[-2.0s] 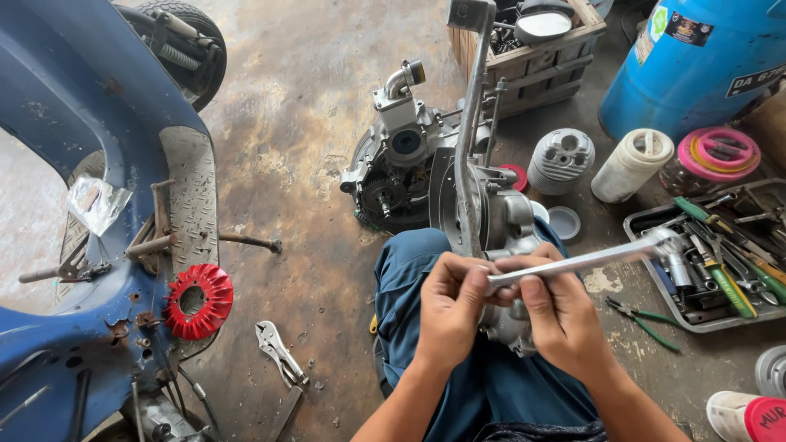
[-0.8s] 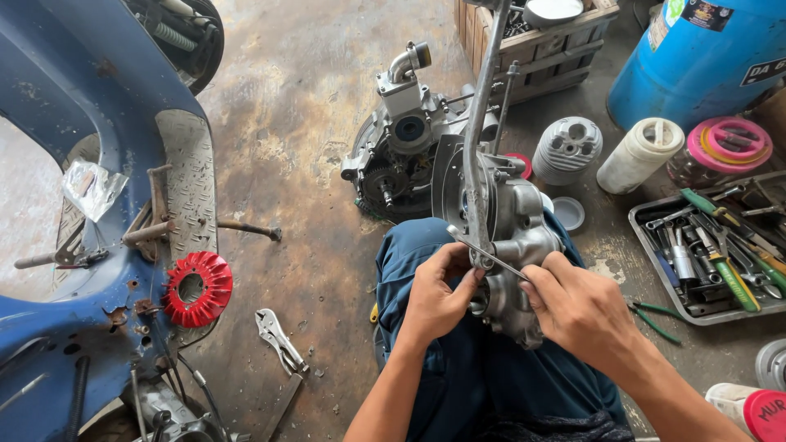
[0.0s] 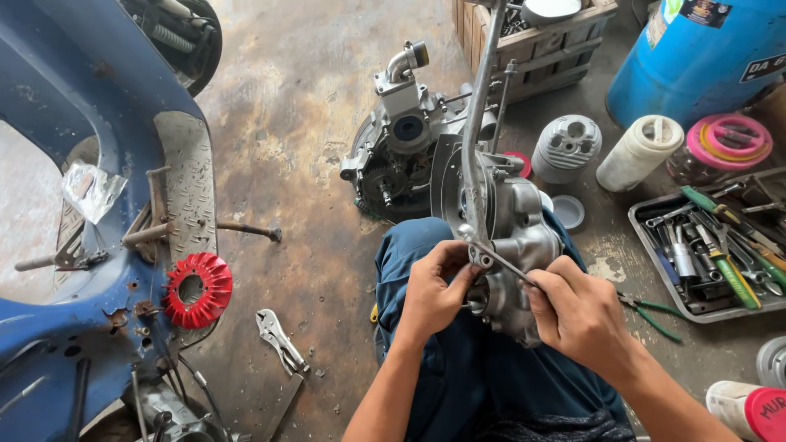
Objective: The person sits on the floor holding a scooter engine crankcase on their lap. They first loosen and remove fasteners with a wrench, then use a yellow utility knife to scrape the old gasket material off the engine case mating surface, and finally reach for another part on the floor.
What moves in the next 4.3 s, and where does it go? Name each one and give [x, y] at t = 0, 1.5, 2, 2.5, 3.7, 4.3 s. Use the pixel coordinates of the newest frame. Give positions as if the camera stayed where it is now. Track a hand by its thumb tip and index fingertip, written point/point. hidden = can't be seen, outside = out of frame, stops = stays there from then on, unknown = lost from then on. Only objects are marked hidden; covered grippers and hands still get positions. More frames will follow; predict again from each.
silver crankcase half with kick-start lever: [510, 248] [525, 237] stops
silver combination wrench: [507, 266] [600, 247] [602, 264] [600, 259] [615, 240] [610, 249]
small steel bolt: hidden [505, 280] [513, 278] [519, 283] [527, 283] [535, 286]
left hand: [478, 269]/[476, 252] [496, 291]/[499, 272] [503, 289]/[511, 272] [511, 293]/[516, 276] [518, 295]/[523, 279] [524, 297]/[531, 283]
right hand: [531, 286]/[530, 276] [526, 295]/[565, 286] [532, 295]/[578, 292] [537, 293]/[572, 288] [550, 289]/[574, 275] [548, 286]/[569, 284]

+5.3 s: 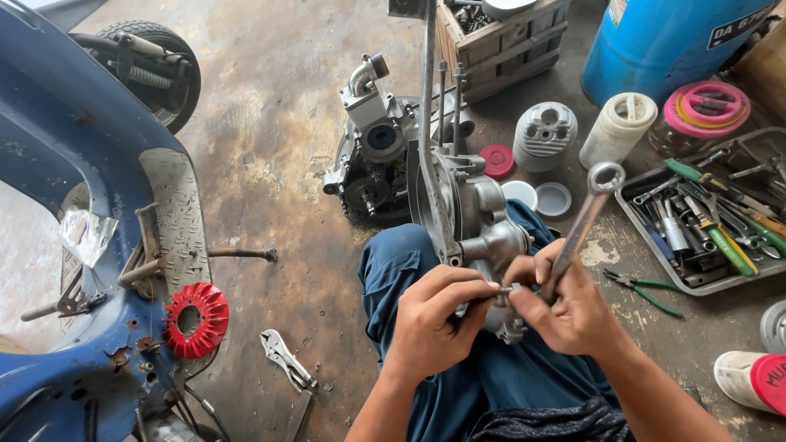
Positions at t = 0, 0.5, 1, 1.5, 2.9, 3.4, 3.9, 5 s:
silver crankcase half with kick-start lever: [486, 238] [486, 238] [482, 241] [478, 245] [487, 244] [491, 245] [492, 243] [389, 322]
silver combination wrench: [574, 241] [570, 249] [621, 216] [625, 190] [565, 256] stops
small steel bolt: [501, 291] [494, 292] [518, 251] [564, 213] hidden hidden hidden [592, 325]
left hand: [489, 301]/[493, 288] [495, 316]/[480, 281] [429, 241]/[449, 224] [438, 218]/[449, 231] [456, 218]/[461, 230] [464, 219]/[465, 233] [474, 222]/[473, 235] [334, 302]/[344, 305]
right hand: [519, 298]/[540, 280] [511, 297]/[535, 286] [539, 246]/[558, 256] [581, 212]/[589, 220] [584, 261]/[582, 254] [585, 255]/[581, 248] [589, 252]/[583, 244] [514, 268]/[522, 257]

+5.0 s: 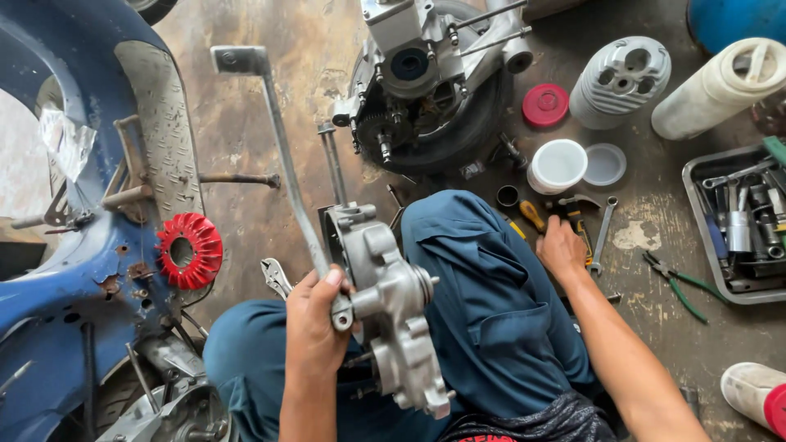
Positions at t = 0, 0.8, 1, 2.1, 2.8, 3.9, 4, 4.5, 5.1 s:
silver crankcase half with kick-start lever: [391, 301] [426, 288] [456, 278] [464, 273] [466, 272] [465, 273] [465, 274] [467, 273] [465, 279]
yellow utility knife: hidden [645, 220] [711, 326] [496, 397] [502, 397] [502, 404] [496, 401] [492, 398] [552, 411]
left hand: [330, 275]/[343, 276] [377, 246]/[388, 255] [399, 243]/[410, 248] [400, 243]/[433, 278] [403, 245]/[436, 281] [402, 246]/[434, 284] [402, 245]/[435, 284] [403, 246]/[436, 284] [397, 247]/[430, 279]
right hand: [543, 236]/[554, 225] [602, 221]/[618, 211] [644, 288]/[682, 272] [452, 355]/[470, 346] [457, 352]/[471, 342] [458, 352]/[474, 344] [450, 355]/[467, 342] [446, 355]/[461, 339] [491, 361]/[514, 353]

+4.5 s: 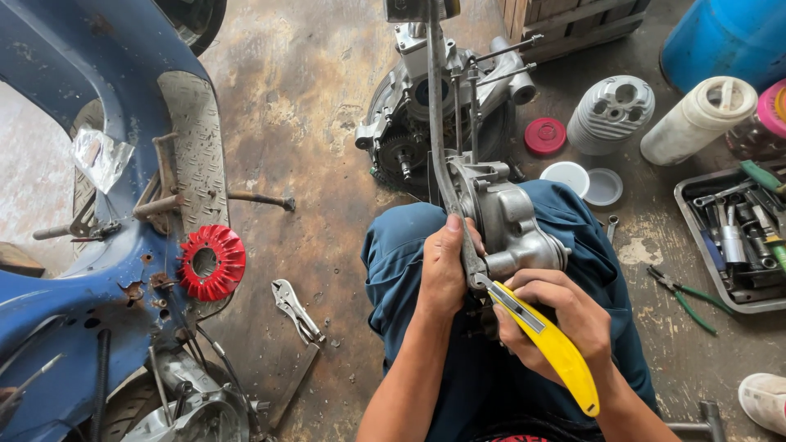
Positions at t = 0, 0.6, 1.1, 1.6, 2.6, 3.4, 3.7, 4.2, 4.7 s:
silver crankcase half with kick-start lever: [511, 242] [508, 249] [447, 270] [445, 249] [464, 240] [464, 240] [467, 240] [477, 285] [546, 264]
yellow utility knife: [550, 340] [607, 344] [526, 353] [535, 308] [534, 312] [521, 325] [544, 319] [576, 343] [645, 354]
left hand: [452, 219]/[480, 255] [444, 223]/[474, 253] [375, 257]/[414, 280] [412, 252]/[428, 263] [431, 240]/[446, 253] [430, 239]/[444, 252] [431, 240]/[447, 252] [419, 261]/[438, 282] [503, 230]/[518, 237]
right hand: [500, 310]/[519, 289] [544, 312]/[567, 297] [487, 337]/[495, 314] [468, 303]/[475, 286] [469, 289]/[482, 273] [459, 302]/[468, 285] [475, 298]/[489, 282] [535, 327]/[565, 308] [590, 322]/[623, 304]

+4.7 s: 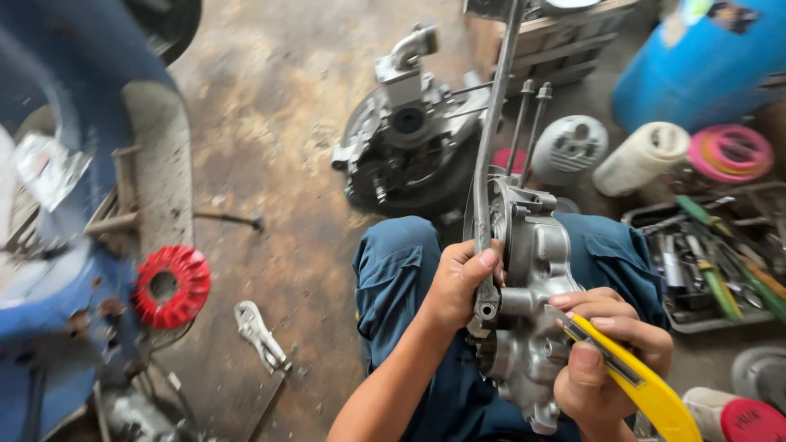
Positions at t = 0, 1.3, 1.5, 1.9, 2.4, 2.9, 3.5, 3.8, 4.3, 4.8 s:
silver crankcase half with kick-start lever: [531, 289] [563, 247] [561, 247] stops
yellow utility knife: [632, 374] [631, 353] [610, 354] [590, 352] [583, 353] [582, 357] [584, 354] [581, 352] [599, 346] [601, 345]
left hand: [490, 256]/[503, 263] [528, 275]/[528, 232] [508, 270]/[524, 234] [502, 269]/[517, 238] [501, 273]/[519, 244] stops
right hand: [580, 345]/[609, 327] [580, 310]/[618, 304] [562, 306]/[596, 307] [535, 305]/[557, 300] [532, 305]/[550, 302] [533, 307]/[548, 305] [536, 303]/[550, 304] [536, 299]/[548, 298] [537, 302]/[548, 290] [535, 305]/[548, 290]

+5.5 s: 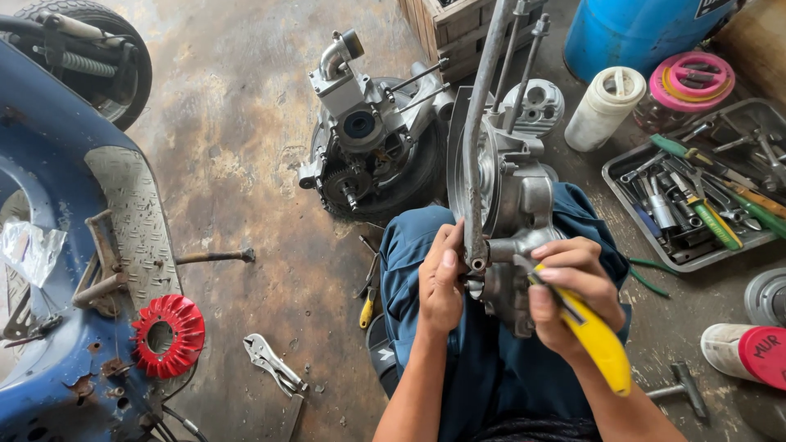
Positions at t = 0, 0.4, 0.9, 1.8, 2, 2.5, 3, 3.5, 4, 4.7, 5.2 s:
yellow utility knife: [587, 324] [539, 342] [533, 339] [540, 331] [540, 330] [536, 328] [536, 327] [548, 326] [542, 314] stops
left hand: [447, 251]/[465, 217] [458, 254]/[468, 221] [463, 256]/[474, 225] [459, 254]/[471, 223] [459, 254]/[472, 221] [458, 250]/[469, 219] [457, 250]/[469, 216] [450, 252]/[466, 220] [443, 246]/[462, 216] [453, 251]/[465, 218] [453, 251]/[465, 218]
right hand: [529, 281]/[541, 273] [495, 288]/[501, 281] [494, 283]/[503, 282] [489, 276]/[497, 271] [490, 277]/[495, 272] [485, 274]/[482, 272] [480, 279]/[478, 274] [491, 287]/[494, 273] [487, 287]/[486, 275] [481, 287]/[481, 274] [481, 289]/[483, 275]

